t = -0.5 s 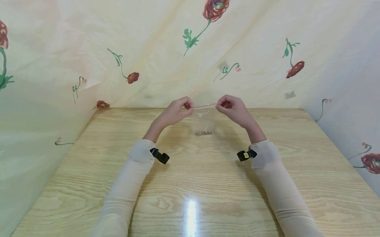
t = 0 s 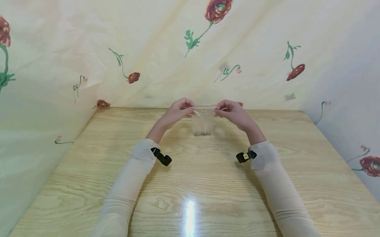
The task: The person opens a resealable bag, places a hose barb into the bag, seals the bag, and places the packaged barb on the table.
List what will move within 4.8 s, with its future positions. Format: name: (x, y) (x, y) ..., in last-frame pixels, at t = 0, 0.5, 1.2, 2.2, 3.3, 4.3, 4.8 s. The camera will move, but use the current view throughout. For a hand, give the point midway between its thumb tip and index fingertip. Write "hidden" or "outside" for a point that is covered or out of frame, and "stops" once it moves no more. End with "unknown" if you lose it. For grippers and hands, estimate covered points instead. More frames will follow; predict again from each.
clear resealable bag containing a metal hose barb: (204, 121) (203, 121) (204, 122) (205, 143) (204, 138) stops
left hand: (201, 108) (202, 116) (203, 114) (204, 133) (201, 126) stops
right hand: (222, 111) (220, 115) (219, 117) (222, 139) (222, 131) (220, 128) (220, 127)

